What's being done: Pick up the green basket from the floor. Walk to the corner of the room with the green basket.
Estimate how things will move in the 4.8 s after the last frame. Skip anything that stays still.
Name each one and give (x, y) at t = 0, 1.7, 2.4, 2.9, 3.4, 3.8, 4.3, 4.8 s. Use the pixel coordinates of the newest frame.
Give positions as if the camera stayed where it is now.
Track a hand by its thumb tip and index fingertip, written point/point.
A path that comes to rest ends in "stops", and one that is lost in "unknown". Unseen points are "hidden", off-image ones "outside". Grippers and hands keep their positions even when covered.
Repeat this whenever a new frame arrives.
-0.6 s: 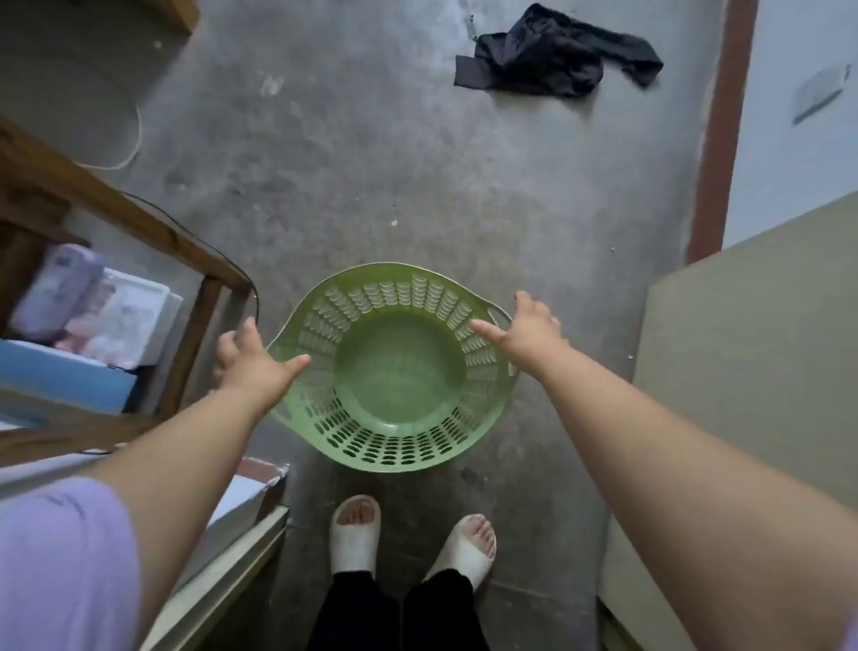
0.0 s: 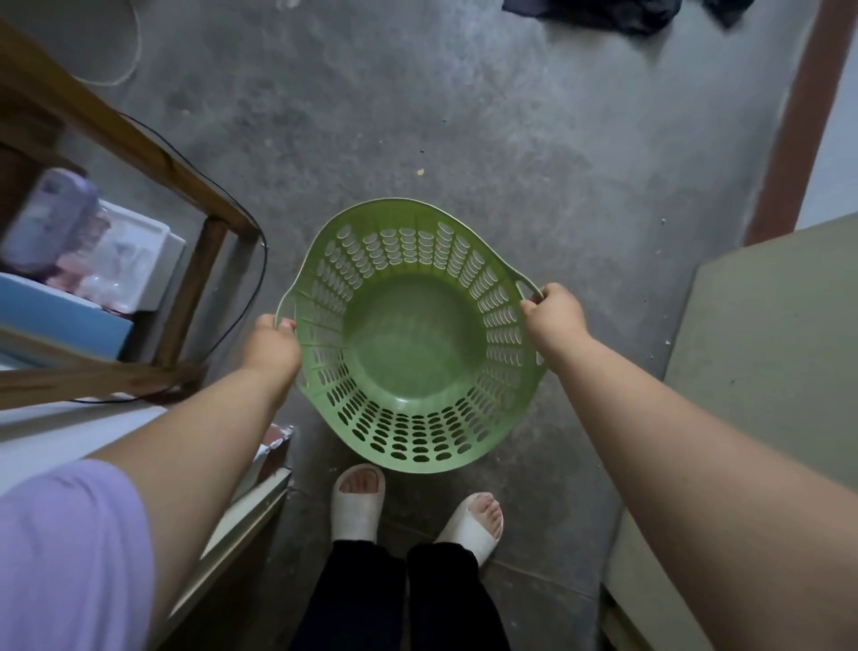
green laundry basket: (413, 338) hidden hidden hidden hidden hidden hidden outside

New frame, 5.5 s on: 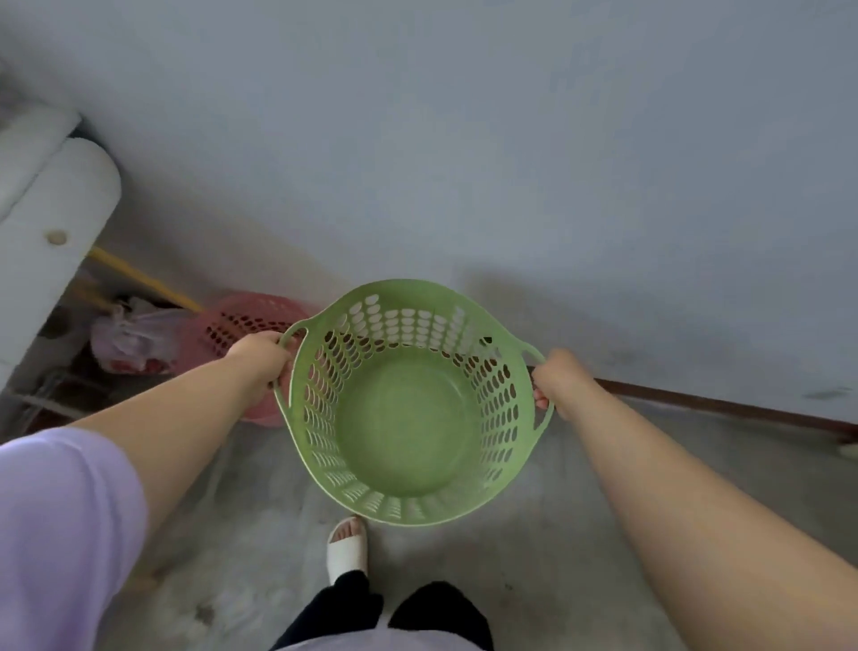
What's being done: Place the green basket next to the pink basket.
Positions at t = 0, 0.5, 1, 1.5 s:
green laundry basket: (410, 403) (400, 381) (396, 374) (395, 374)
left hand: (279, 360)/(300, 347) (327, 346)/(327, 356) (323, 364)/(321, 368) (321, 361)/(320, 361)
right hand: (542, 377)/(533, 382) (483, 373)/(487, 373) (465, 371)/(460, 364) (468, 373)/(461, 371)

